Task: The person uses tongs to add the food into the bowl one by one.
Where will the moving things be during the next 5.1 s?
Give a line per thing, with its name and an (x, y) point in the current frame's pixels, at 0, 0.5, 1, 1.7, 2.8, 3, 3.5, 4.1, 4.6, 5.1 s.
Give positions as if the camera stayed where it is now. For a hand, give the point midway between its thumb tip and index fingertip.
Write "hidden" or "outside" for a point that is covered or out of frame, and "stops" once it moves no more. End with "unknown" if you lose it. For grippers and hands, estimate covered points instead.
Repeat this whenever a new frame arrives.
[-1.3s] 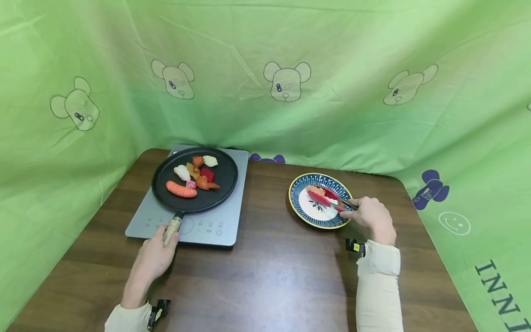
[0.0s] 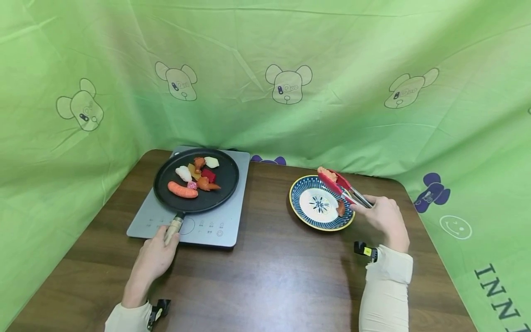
red-tipped metal tongs: (348, 192) (349, 185) (336, 183) (326, 181) (287, 186) (282, 185) (265, 189) (255, 189) (248, 185) (243, 183)
pale orange fried chicken piece: (328, 174) (329, 165) (314, 163) (304, 161) (263, 171) (259, 170) (241, 175) (232, 176) (227, 172) (223, 170)
right hand: (362, 201) (365, 196) (350, 196) (341, 193) (303, 198) (298, 197) (282, 198) (270, 200) (263, 199) (257, 195)

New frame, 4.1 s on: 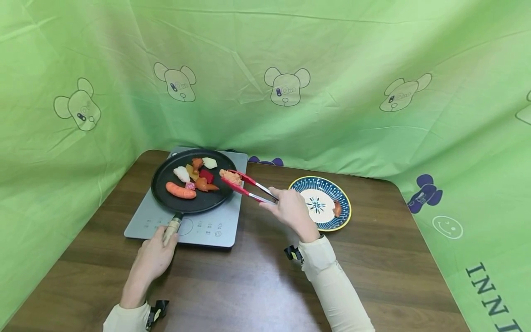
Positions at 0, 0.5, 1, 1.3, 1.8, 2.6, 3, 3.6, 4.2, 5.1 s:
red-tipped metal tongs: (254, 189) (246, 186) (242, 183) (240, 182) (236, 180) (231, 178) (230, 178) (236, 175) (249, 173) (307, 192)
pale orange fried chicken piece: (231, 176) (226, 173) (222, 171) (220, 169) (217, 167) (213, 167) (215, 170) (225, 174) stops
right hand: (268, 200) (262, 199) (256, 195) (254, 195) (248, 191) (242, 188) (243, 187) (247, 185) (263, 184) (320, 206)

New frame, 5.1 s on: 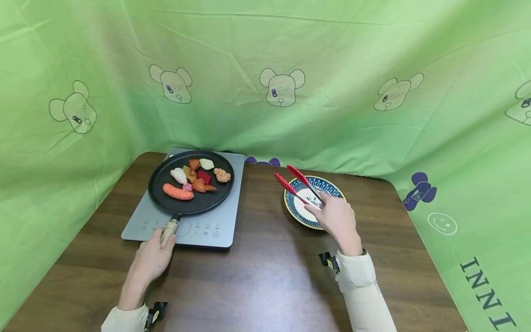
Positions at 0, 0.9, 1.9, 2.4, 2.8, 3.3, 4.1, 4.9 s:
red-tipped metal tongs: (303, 191) (342, 214) (344, 217) (347, 215) (350, 210) (346, 202) (341, 198) (337, 195)
brown chicken wing piece: (334, 208) (334, 208) (331, 209) (328, 206) (331, 198) (328, 187) (322, 180) (316, 175)
right hand: (316, 205) (361, 232) (362, 234) (359, 227) (361, 220) (357, 211) (354, 205) (350, 204)

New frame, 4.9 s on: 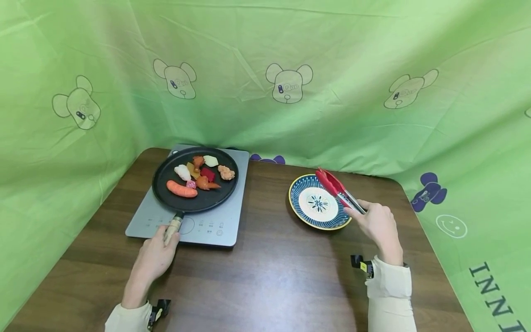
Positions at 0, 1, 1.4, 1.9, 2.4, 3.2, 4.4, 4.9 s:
red-tipped metal tongs: (344, 196) (323, 193) (313, 196) (299, 198) (281, 199) (258, 199) (232, 185) (229, 182)
brown chicken wing piece: (322, 175) (301, 173) (289, 175) (274, 179) (257, 183) (232, 184) (207, 174) (206, 171)
right hand: (356, 205) (341, 206) (331, 208) (316, 210) (297, 211) (274, 211) (249, 200) (245, 192)

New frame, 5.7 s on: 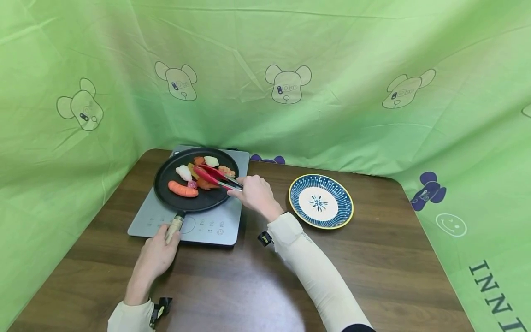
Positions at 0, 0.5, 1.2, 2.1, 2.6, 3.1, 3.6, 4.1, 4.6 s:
red-tipped metal tongs: (223, 181) (218, 182) (223, 181) (264, 184) (287, 192) (309, 202) (329, 212) (340, 220) (341, 220)
brown chicken wing piece: (202, 171) (197, 172) (195, 184) stops
right hand: (235, 189) (230, 187) (238, 191) (279, 199) (303, 211) (325, 222) (342, 230) (356, 233) (356, 236)

